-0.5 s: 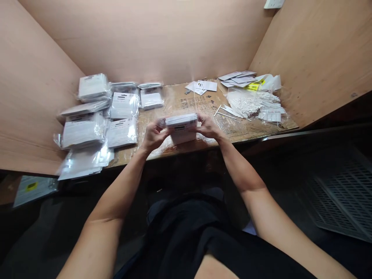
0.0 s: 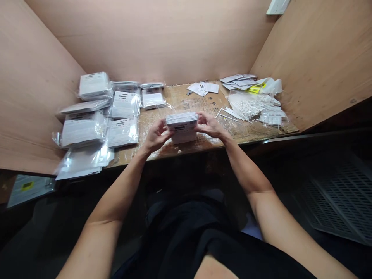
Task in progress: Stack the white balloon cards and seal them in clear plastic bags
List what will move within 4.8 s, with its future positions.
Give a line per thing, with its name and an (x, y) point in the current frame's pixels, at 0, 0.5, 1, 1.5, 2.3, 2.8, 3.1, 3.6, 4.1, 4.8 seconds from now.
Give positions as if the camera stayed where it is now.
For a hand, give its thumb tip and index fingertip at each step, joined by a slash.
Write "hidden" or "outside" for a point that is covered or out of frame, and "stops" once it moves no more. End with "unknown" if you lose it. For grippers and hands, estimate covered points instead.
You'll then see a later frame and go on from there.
stack of white balloon cards in a clear plastic bag: (183, 127) (184, 127) (180, 118) (183, 116) (182, 114) (188, 131) (190, 132) (188, 133) (189, 136) (133, 66)
left hand: (176, 132)/(172, 123) (179, 136)/(173, 128) (178, 125)/(176, 126) (193, 121)/(194, 109) (194, 127)/(194, 112) (186, 145)/(195, 133) (176, 160)/(186, 152) (177, 136)/(176, 148) (178, 137)/(175, 148) (186, 103)/(182, 106)
right hand: (191, 130)/(194, 123) (190, 132)/(193, 129) (190, 131)/(192, 124) (200, 130)/(196, 126) (184, 140)/(184, 143) unknown

